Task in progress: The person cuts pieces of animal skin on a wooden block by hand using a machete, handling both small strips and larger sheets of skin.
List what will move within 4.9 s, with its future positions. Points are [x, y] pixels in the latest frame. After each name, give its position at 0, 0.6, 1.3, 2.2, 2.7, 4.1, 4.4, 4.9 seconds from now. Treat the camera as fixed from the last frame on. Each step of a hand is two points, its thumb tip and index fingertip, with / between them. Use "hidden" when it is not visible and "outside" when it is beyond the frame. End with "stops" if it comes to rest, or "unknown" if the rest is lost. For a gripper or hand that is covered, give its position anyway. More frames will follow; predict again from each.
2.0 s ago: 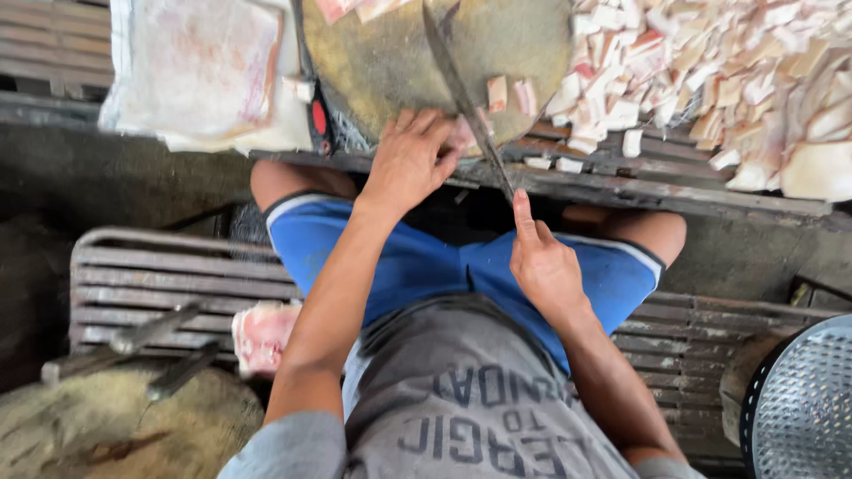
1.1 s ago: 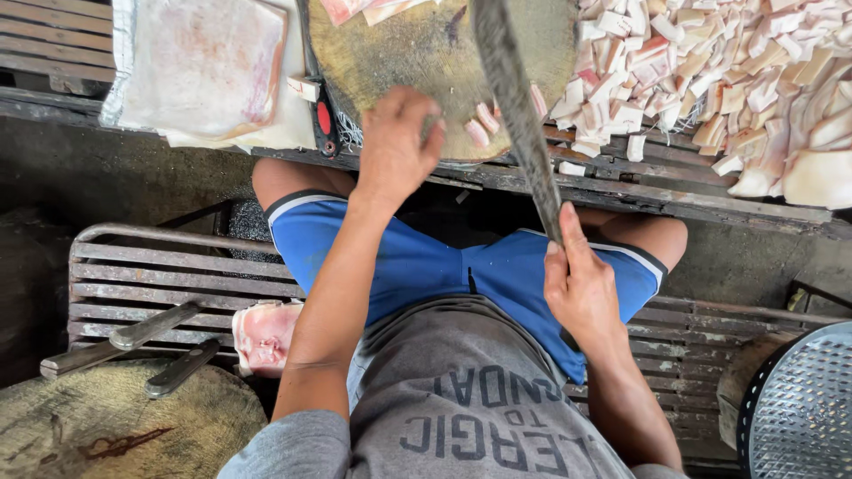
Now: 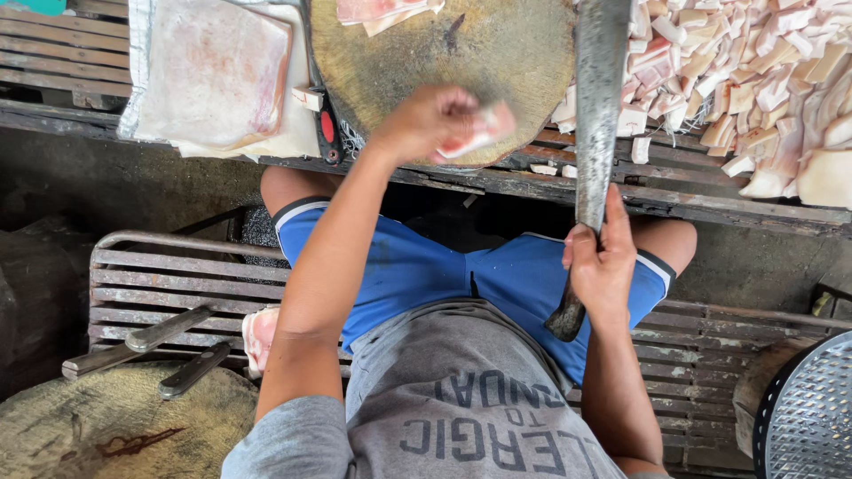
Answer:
machete: [595, 140] [705, 129] [494, 124] [667, 125] [542, 140] [656, 119] [617, 133] [521, 130]
pink skin strip: [477, 130] [472, 146] [470, 142] [463, 139] [503, 120] hidden hidden hidden
pink skin strip: hidden hidden hidden hidden hidden outside outside [484, 150]
left hand: [475, 122]/[473, 120] [441, 144]/[442, 135] [452, 139]/[449, 131] [448, 135]/[439, 128] [418, 103]/[407, 91] outside outside [458, 156]/[455, 141]
right hand: [581, 229]/[613, 183] [607, 241]/[666, 222] [540, 236]/[545, 191] [614, 243]/[658, 208] [556, 240]/[576, 196] [631, 203]/[664, 170] [602, 217]/[633, 177] [550, 235]/[565, 188]

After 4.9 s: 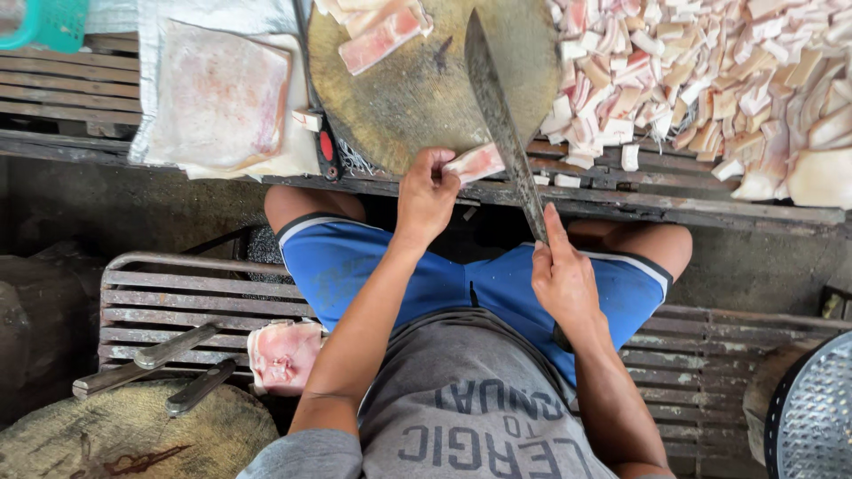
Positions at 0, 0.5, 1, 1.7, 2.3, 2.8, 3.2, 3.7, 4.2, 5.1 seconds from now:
machete: [509, 144] [489, 139] [685, 128] [476, 141] [475, 138] [526, 147] [593, 133] [584, 152] [695, 131] [518, 134]
pink skin strip: [474, 164] [473, 152] [468, 151] [465, 152] [469, 142] hidden hidden hidden hidden hidden
pink skin strip: [382, 39] [382, 39] [382, 39] [382, 39] [382, 39] [382, 39] [388, 42] [470, 134] [463, 154] [461, 163]
left hand: [450, 170]/[446, 156] [444, 165]/[441, 160] [448, 156]/[444, 150] [452, 157]/[442, 150] [444, 156]/[440, 138] [444, 137]/[429, 119] [367, 74]/[346, 41] [449, 145]/[451, 125] [443, 168]/[435, 145] [443, 155]/[443, 146]
right hand: [542, 244]/[554, 198] [541, 242]/[549, 204] [589, 242]/[640, 220] [527, 253]/[527, 207] [529, 254]/[529, 209] [556, 258]/[569, 214] [598, 224]/[620, 186] [578, 242]/[602, 200] [594, 242]/[638, 222] [559, 249]/[570, 202]

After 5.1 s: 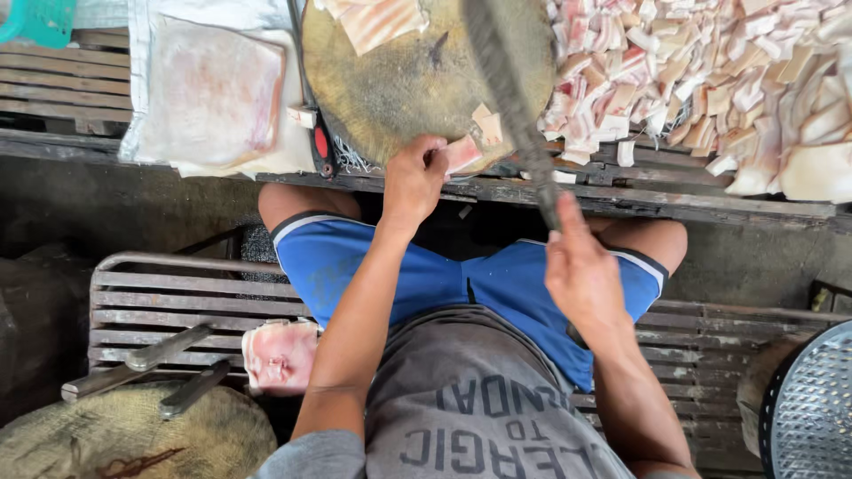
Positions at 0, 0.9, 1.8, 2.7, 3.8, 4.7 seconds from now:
machete: [519, 122] [516, 118] [607, 112] [678, 116] [693, 118] [500, 125]
pink skin strip: [461, 153] [467, 137] hidden hidden hidden hidden
ragged pale skin strip: [382, 23] [382, 23] [397, 12] [465, 140] [466, 139] [451, 155]
left hand: [443, 144]/[442, 136] [449, 152]/[439, 139] [383, 34]/outside [432, 181]/[447, 156] [454, 171]/[453, 154] [430, 150]/[421, 129]
right hand: [560, 240]/[572, 191] [546, 236]/[560, 197] [604, 210]/[627, 172] [605, 236]/[662, 219] [615, 239]/[673, 218] [543, 242]/[554, 195]

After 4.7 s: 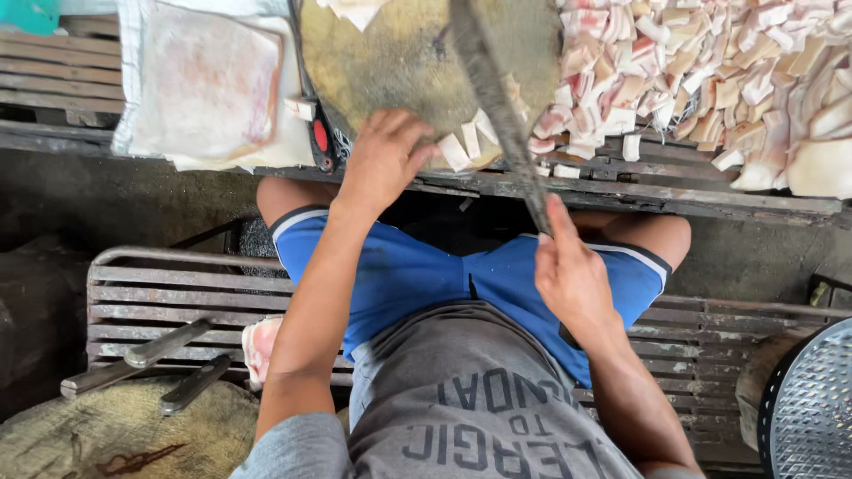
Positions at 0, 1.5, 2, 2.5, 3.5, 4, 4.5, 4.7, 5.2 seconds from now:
machete: [505, 122] [647, 110] [669, 124] [525, 126] [603, 125] [619, 121] [521, 117] [678, 124] [617, 110]
pale skin strip: hidden [480, 140] [473, 137] [462, 146] hidden hidden hidden hidden hidden
pink skin strip: hidden hidden hidden hidden [404, 1] [480, 143] [472, 145] [477, 141] [470, 142]
left hand: [433, 147]/[425, 125] [459, 166]/[456, 152] [462, 158]/[452, 149] [421, 121]/[414, 112] [409, 34]/[408, 10] [460, 179]/[466, 140] [461, 170]/[456, 144] [465, 166]/[459, 142] [471, 163]/[456, 139]
right hand: [544, 240]/[557, 194] [595, 229]/[611, 200] [606, 248]/[661, 220] [557, 253]/[574, 206] [598, 221]/[622, 181] [611, 240]/[648, 193] [559, 245]/[569, 194] [631, 250]/[676, 220] [605, 236]/[641, 194]

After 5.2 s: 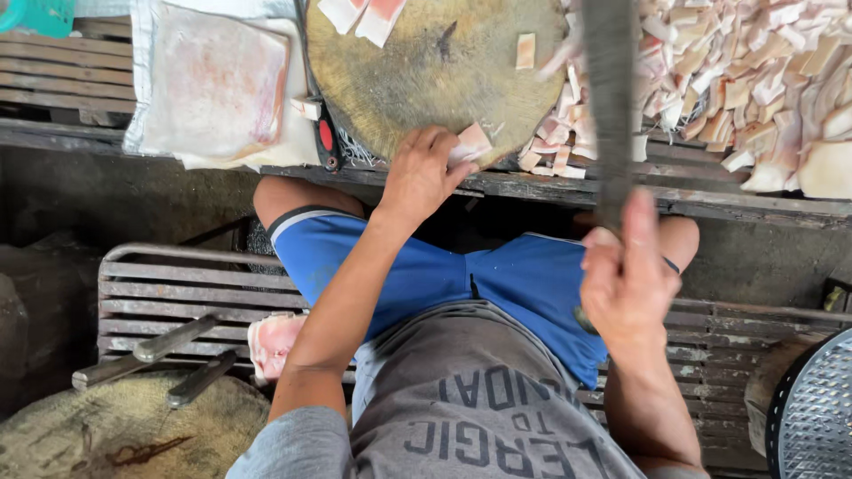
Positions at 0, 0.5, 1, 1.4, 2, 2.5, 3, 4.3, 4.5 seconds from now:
machete: [612, 113] [557, 107] [499, 126] [504, 153] [603, 117] [600, 119] [503, 112] [547, 103] [654, 119]
pink and white skin strip: [342, 11] [342, 11] [342, 11] [364, 1] outside [488, 139] [476, 142] [484, 133] [484, 133]
left hand: [469, 167]/[455, 142] [465, 174]/[452, 147] [444, 153]/[426, 126] [383, 14]/outside outside [464, 141]/[468, 133] [453, 145]/[448, 132] [457, 133]/[459, 130] [452, 136]/[447, 131]
right hand: [602, 239]/[637, 197] [580, 242]/[606, 198] [549, 242]/[556, 196] [558, 257]/[571, 211] [603, 220]/[625, 179] [603, 234]/[636, 188] [548, 225]/[554, 180] [586, 233]/[605, 187] [590, 240]/[634, 213]

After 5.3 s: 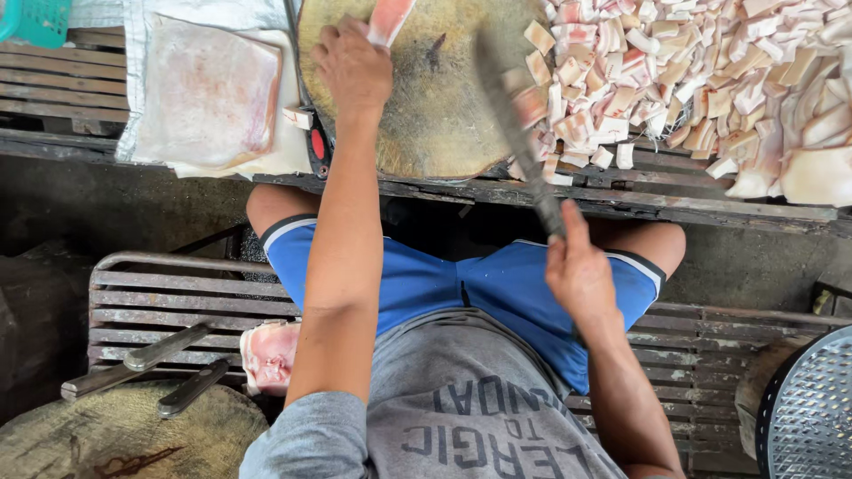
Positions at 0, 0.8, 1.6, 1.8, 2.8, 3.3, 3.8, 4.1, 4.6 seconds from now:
machete: [519, 140] [769, 202] [482, 127] [512, 133] [708, 136] [526, 125] [549, 143] [486, 148] [442, 140]
pink and white skin strip: [389, 19] [456, 143] [462, 147] [459, 157] [467, 147] [465, 147] [465, 147] [465, 147] hidden
small pink skin piece: hidden hidden hidden hidden hidden [373, 125] [487, 137] [492, 125] hidden
left hand: [377, 51]/[360, 32] [429, 150]/[436, 142] [443, 148]/[445, 146] [443, 144]/[444, 140] [465, 171]/[446, 141] [379, 130]/[365, 134] [475, 137]/[468, 117] [373, 129]/[368, 116] [311, 132]/[302, 126]
right hand: [555, 239]/[571, 200] [678, 268]/[762, 255] [539, 238]/[545, 198] [557, 242]/[567, 197] [637, 261]/[704, 226] [545, 241]/[552, 207] [565, 249]/[585, 205] [552, 241]/[562, 203] [479, 232]/[492, 185]

